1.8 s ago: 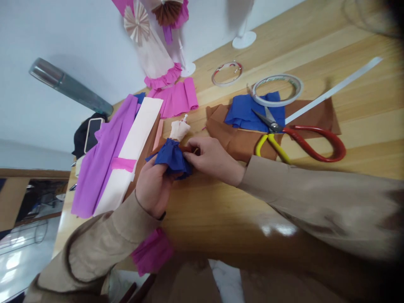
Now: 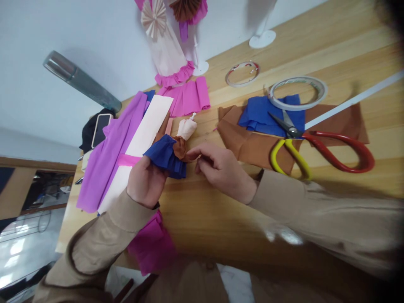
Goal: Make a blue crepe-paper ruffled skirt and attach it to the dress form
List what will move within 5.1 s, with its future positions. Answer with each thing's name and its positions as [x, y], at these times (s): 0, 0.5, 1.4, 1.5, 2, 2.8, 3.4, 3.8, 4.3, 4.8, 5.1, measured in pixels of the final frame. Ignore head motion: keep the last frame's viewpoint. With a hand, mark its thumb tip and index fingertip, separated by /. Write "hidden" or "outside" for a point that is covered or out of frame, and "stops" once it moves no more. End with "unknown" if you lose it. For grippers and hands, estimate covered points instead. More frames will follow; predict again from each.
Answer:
small white dress form with blue and brown crepe-paper skirt: [173, 152] [176, 153] [173, 160] [173, 159] [171, 161] [175, 165] [172, 160] [173, 160] [174, 160] [172, 158] [171, 156]
left hand: [160, 145]/[169, 136] [177, 160]/[174, 153] [180, 162]/[180, 157] [173, 157]/[177, 153] [175, 174]/[170, 164] [172, 169]/[172, 160] [165, 161]/[165, 150] [165, 163]/[167, 157] [172, 161]/[172, 156] [166, 160]/[168, 154] [160, 155]/[167, 152]
right hand: [202, 162]/[186, 160] [202, 158]/[192, 161] [195, 150]/[180, 143] [189, 147]/[175, 143] [186, 147]/[166, 150] [176, 151]/[170, 156] [171, 156]/[163, 146] [175, 142]/[170, 140] [175, 142]/[175, 146] [175, 141]/[176, 145] [179, 140]/[178, 144]

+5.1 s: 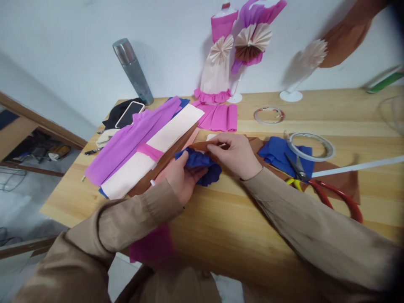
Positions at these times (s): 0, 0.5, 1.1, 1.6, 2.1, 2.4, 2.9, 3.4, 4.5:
left hand: [188, 152]/[197, 152] [207, 161]/[204, 152] [202, 161]/[203, 157] [197, 162]/[206, 167] [203, 164]/[209, 167] [191, 154]/[199, 154] [198, 150]/[201, 149] [203, 159]/[202, 151] [206, 158]/[207, 152]
right hand: [210, 146]/[206, 149] [213, 149]/[208, 149] [204, 147]/[199, 149] [198, 148]/[194, 150] [203, 146]/[197, 149] [205, 146]/[200, 147] [207, 147]/[208, 150] [209, 148]/[207, 150] [209, 148]/[206, 146]

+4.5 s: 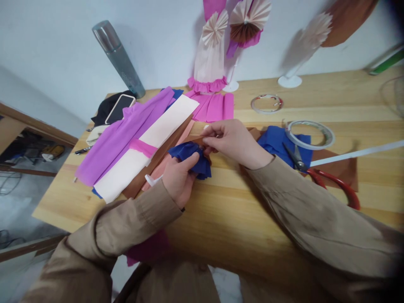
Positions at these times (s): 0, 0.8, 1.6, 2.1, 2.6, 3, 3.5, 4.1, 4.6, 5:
left hand: [200, 152]/[201, 146] [198, 151]/[200, 148] [197, 148]/[200, 148] [192, 148]/[198, 147] [189, 144]/[197, 144] [190, 142]/[199, 143] [196, 146]/[195, 147] [192, 150]/[194, 150] [191, 146]/[195, 146] [195, 150]/[196, 147]
right hand: [204, 142]/[200, 139] [205, 143]/[200, 141] [205, 143]/[202, 141] [205, 142]/[202, 141] [203, 144]/[200, 142] [205, 141]/[202, 139] [206, 140]/[203, 139] [209, 137]/[207, 135] [204, 143]/[201, 142] [213, 149]/[198, 147]

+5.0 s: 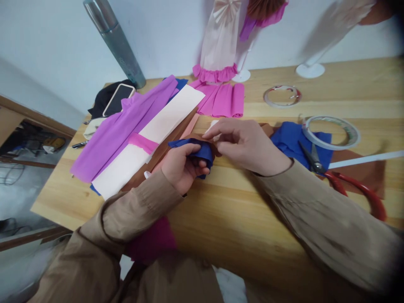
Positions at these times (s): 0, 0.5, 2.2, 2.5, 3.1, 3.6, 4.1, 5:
left hand: [199, 147]/[201, 145] [207, 143]/[207, 147] [215, 163]/[207, 147] [216, 160]/[205, 153] [214, 157]/[204, 156] [214, 159]/[205, 154] [210, 156]/[201, 152] [217, 150]/[207, 149]
right hand: [220, 146]/[204, 144] [232, 144]/[214, 148] [215, 152]/[207, 148] [207, 151]/[208, 151] [211, 149]/[218, 154] [215, 144]/[219, 151] [211, 142]/[213, 144] [211, 141]/[215, 149]

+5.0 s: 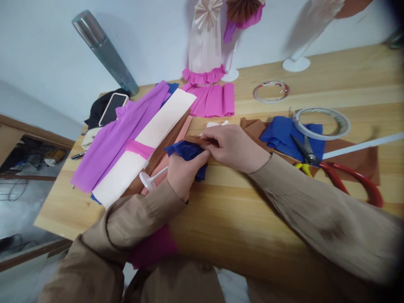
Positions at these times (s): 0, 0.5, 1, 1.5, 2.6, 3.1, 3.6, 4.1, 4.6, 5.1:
small white dress form with blue and brown crepe-paper skirt: [191, 151] [190, 152] [190, 152] [192, 155] [197, 168] [194, 174] [216, 172] [215, 172] [216, 168] [214, 168]
left hand: [211, 151]/[201, 151] [203, 152]/[196, 154] [200, 150]/[191, 155] [205, 155]/[203, 160] [170, 215]/[168, 193] [179, 242]/[182, 232] [184, 166]/[189, 165] [213, 174]/[210, 171] [209, 166]/[215, 164] [210, 157]/[213, 158]
right hand: [204, 143]/[209, 150] [204, 144]/[208, 149] [215, 149]/[204, 154] [216, 149]/[207, 158] [190, 218]/[174, 205] [182, 224]/[188, 224] [207, 243]/[234, 236] [224, 209]/[222, 204] [234, 202]/[228, 175] [231, 199]/[229, 186]

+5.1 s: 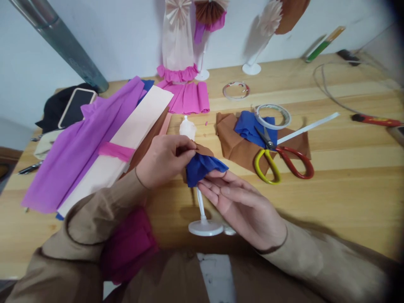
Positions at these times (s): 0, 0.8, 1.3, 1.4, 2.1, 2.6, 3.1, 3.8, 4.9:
small white dress form with blue and brown crepe-paper skirt: [199, 162] [197, 160] [192, 159] [192, 160] [192, 159] [185, 161] [173, 160] [184, 157] [182, 119]
left hand: [194, 152]/[197, 153] [187, 146]/[191, 147] [185, 146]/[190, 148] [185, 147]/[190, 148] [193, 163]/[193, 168] [176, 166]/[175, 156] [171, 172]/[167, 155] [163, 174]/[155, 172] [152, 109]/[150, 130]
right hand: [218, 190]/[215, 178] [203, 180]/[191, 158] [193, 183]/[184, 152] [194, 187]/[183, 156] [208, 192]/[200, 171] [210, 206]/[199, 196] [182, 163]/[170, 146] [197, 152]/[185, 143] [188, 154]/[189, 153]

